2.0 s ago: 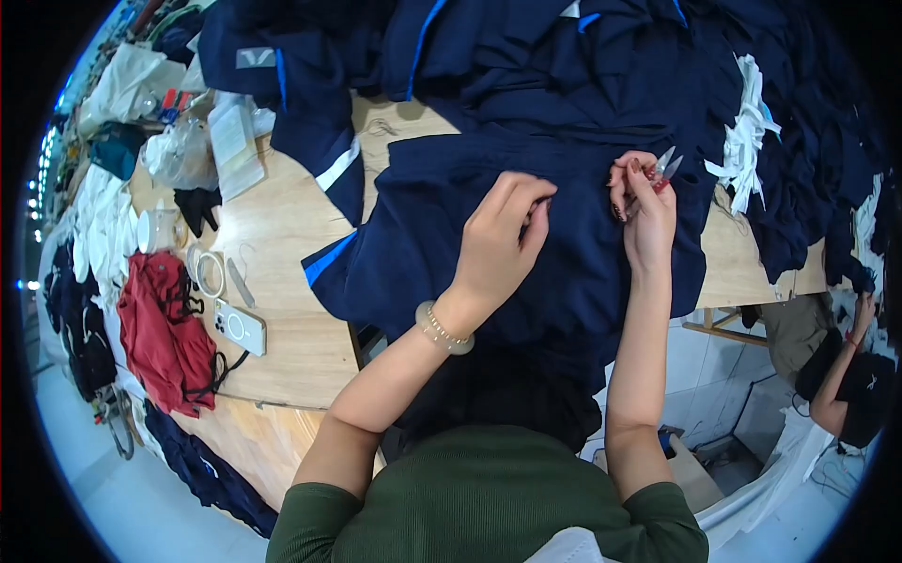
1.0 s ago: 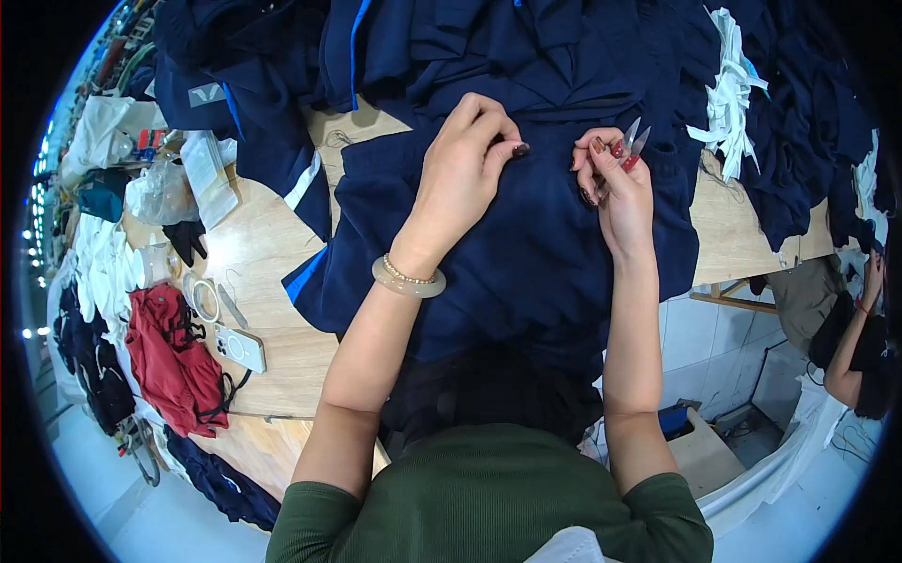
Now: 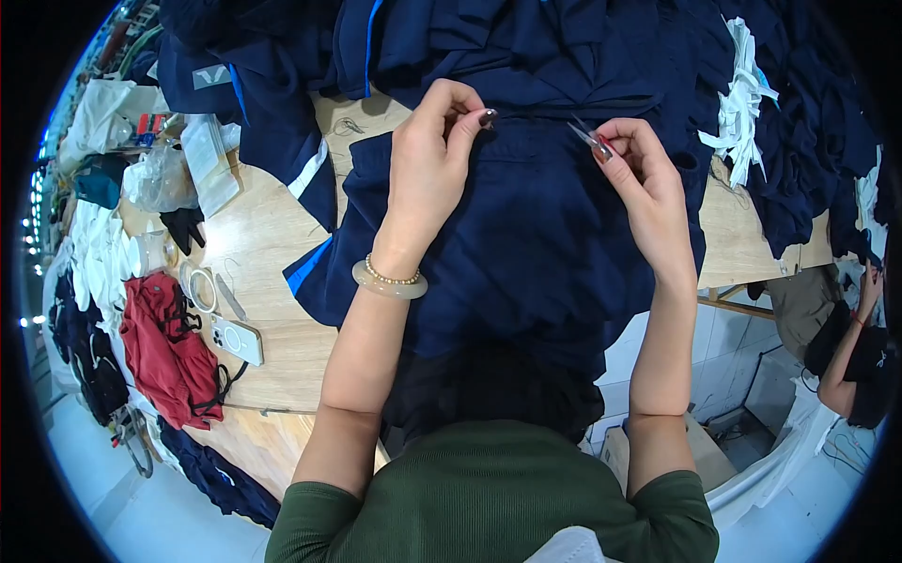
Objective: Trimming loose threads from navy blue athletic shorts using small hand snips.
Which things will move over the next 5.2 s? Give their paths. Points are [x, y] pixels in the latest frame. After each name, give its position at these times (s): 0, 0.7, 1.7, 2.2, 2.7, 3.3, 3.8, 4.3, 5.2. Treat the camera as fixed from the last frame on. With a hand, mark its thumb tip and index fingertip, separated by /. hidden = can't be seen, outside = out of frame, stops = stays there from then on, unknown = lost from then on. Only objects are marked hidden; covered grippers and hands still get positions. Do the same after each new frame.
small red-handled thread snips: [599, 146] [614, 140] [619, 161] [620, 167] [599, 156] [583, 156] [581, 153] [571, 158] [628, 145]
left hand: [486, 118]/[483, 111] [521, 140]/[517, 134] [334, 89]/[322, 79] [546, 150]/[548, 141] [546, 127]/[534, 101] [522, 115]/[511, 93] [521, 112]/[514, 92] unknown
right hand: [605, 145]/[603, 141] [604, 152]/[611, 134] [613, 172]/[619, 155] [612, 174]/[624, 160] [595, 163]/[606, 150] [583, 165]/[592, 147] [582, 163]/[589, 144] [574, 169]/[580, 149] [631, 151]/[624, 143]

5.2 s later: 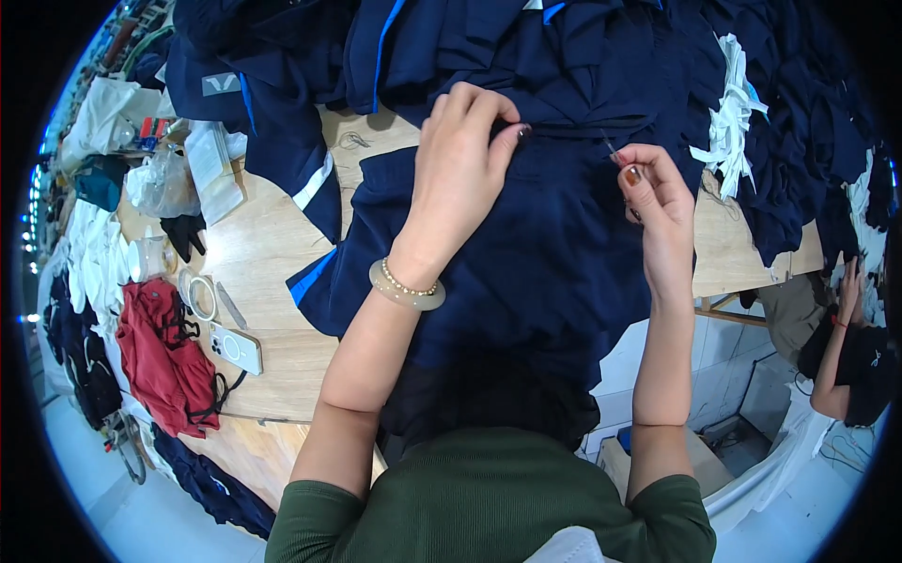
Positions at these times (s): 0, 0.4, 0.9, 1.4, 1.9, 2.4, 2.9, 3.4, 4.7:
small red-handled thread snips: [622, 160] [619, 164] [613, 164] [581, 160] [577, 135] [621, 124] [686, 158] [655, 210] [653, 212]
navy athletic shorts with blue trim: [505, 259] [506, 257] [505, 256] [503, 259] [504, 258] [510, 257] [539, 259] [549, 268] [547, 266]
left hand: [515, 133]/[509, 115] [510, 142]/[508, 142] [522, 160]/[514, 158] [501, 170]/[502, 156] [529, 175]/[520, 156] [551, 173]/[545, 159] [593, 196]/[574, 88] [604, 186]/[585, 75] [592, 195]/[587, 88]
right hand: [624, 167]/[618, 159] [616, 170]/[612, 161] [610, 170]/[609, 159] [581, 170]/[592, 149] [574, 148]/[576, 131] [611, 128]/[615, 116] [668, 169]/[680, 157] [641, 222]/[662, 207] [645, 223]/[662, 213]

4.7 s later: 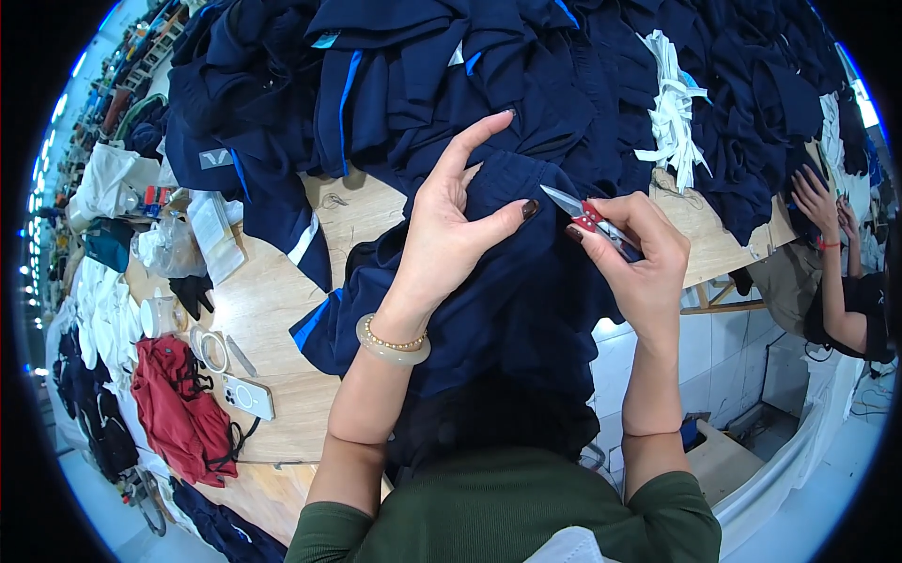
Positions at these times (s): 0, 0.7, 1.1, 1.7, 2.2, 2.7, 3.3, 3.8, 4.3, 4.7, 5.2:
small red-handled thread snips: [586, 217] [566, 198] [549, 204] [543, 198] [538, 195] [542, 190] [548, 189] [517, 201] [495, 194] [493, 194] [491, 187]
navy athletic shorts with blue trim: [498, 281] [482, 301] [485, 305] [483, 304] [482, 304] [478, 303] [472, 302] [467, 302] stops
left hand: [527, 214]/[508, 123] [469, 237]/[462, 208] [494, 253]/[488, 234] [361, 213]/[361, 209] [459, 231]/[459, 221] [376, 204]/[382, 198] [451, 229]/[454, 220] [436, 208]/[447, 212] [438, 199]/[443, 201] [439, 197]/[443, 200] [413, 192]/[420, 190]
right hand: [582, 228]/[595, 215] [563, 201]/[555, 197] [549, 213]/[543, 208] [541, 204]/[534, 203] [535, 201]/[531, 200] [538, 194]/[532, 195] [543, 193]/[536, 195] [521, 207]/[520, 188] [506, 196]/[498, 182] [506, 194]/[496, 181] [504, 190]/[498, 173]

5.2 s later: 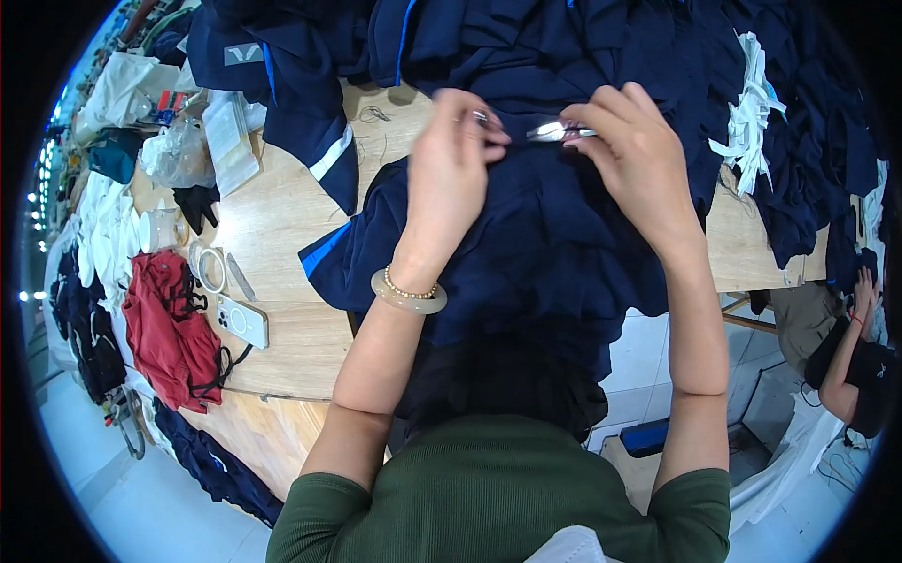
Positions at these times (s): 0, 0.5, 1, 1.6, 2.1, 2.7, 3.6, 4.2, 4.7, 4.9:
small red-handled thread snips: [568, 132] [594, 132] [603, 129] [614, 132] [616, 132] [590, 148] [567, 154] [615, 184] [724, 165] [733, 164]
left hand: [476, 117]/[485, 117] [469, 142]/[468, 135] [530, 176]/[527, 160] [536, 198]/[534, 176] [502, 161]/[505, 162] [509, 156]/[516, 158] [509, 152]/[514, 155] [498, 221]/[496, 191] [452, 195]/[468, 161] [446, 190]/[465, 156]
right hand: [582, 140]/[579, 119] [592, 138]/[580, 121] [607, 137]/[588, 121] [616, 139]/[596, 122] [620, 139]/[597, 123] [600, 156]/[601, 137] [579, 150]/[578, 142] [601, 204]/[612, 175] [671, 180]/[663, 173] [675, 177]/[671, 168]

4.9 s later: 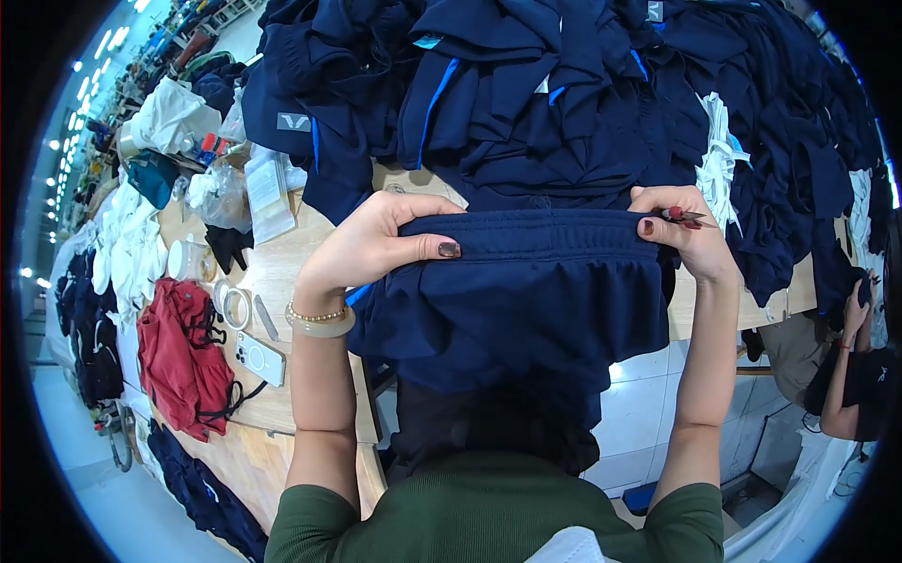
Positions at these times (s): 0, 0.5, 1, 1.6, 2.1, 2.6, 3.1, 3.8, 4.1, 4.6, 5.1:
small red-handled thread snips: [678, 215] [592, 315] [603, 257] [608, 256] [603, 256] [595, 252] [583, 238] [567, 236] stops
navy athletic shorts with blue trim: [517, 297] [509, 311] [510, 312] [511, 311] [513, 312] [516, 312] [508, 312] [500, 309] stops
left hand: [456, 252]/[470, 228] [435, 286]/[477, 259] [523, 283]/[511, 273] [402, 227]/[402, 226] [510, 269]/[506, 265] [524, 258]/[520, 255] [512, 236]/[508, 237] [518, 215]/[513, 218] [519, 214]/[514, 217] unknown
right hand: [631, 235]/[628, 228] [591, 289]/[580, 272] [577, 243]/[557, 245] [579, 241]/[558, 245] [577, 241]/[554, 245] [568, 238]/[549, 243] [583, 244]/[590, 242] [571, 244]/[584, 235] stops

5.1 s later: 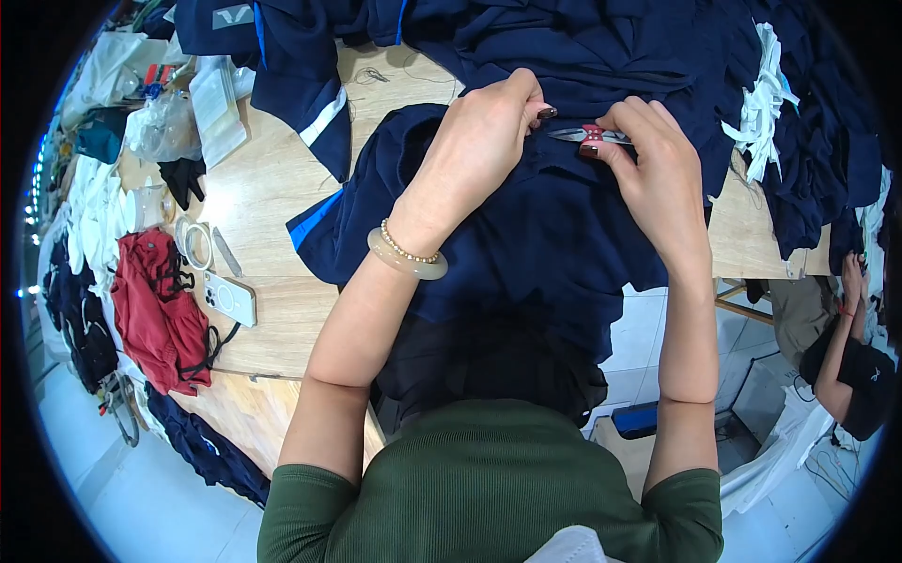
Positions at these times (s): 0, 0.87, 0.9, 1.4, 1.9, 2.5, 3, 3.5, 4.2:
small red-handled thread snips: [592, 135] [581, 127] [581, 127] [574, 125] [570, 123] [596, 105] [593, 108] [588, 134] [573, 131]
left hand: [535, 101]/[526, 107] [533, 97]/[524, 103] [532, 97]/[523, 102] [513, 89]/[510, 97] [512, 88]/[509, 97] [506, 123]/[524, 108] [513, 123]/[508, 115] [499, 121]/[506, 122] [504, 114]/[508, 117]
right hand: [596, 143]/[614, 135] [588, 136]/[604, 128] [588, 135]/[604, 128] [580, 132]/[593, 122] [578, 131]/[590, 121] [595, 112]/[592, 108] [591, 118]/[591, 112] [593, 145]/[605, 131] [578, 142]/[592, 127]

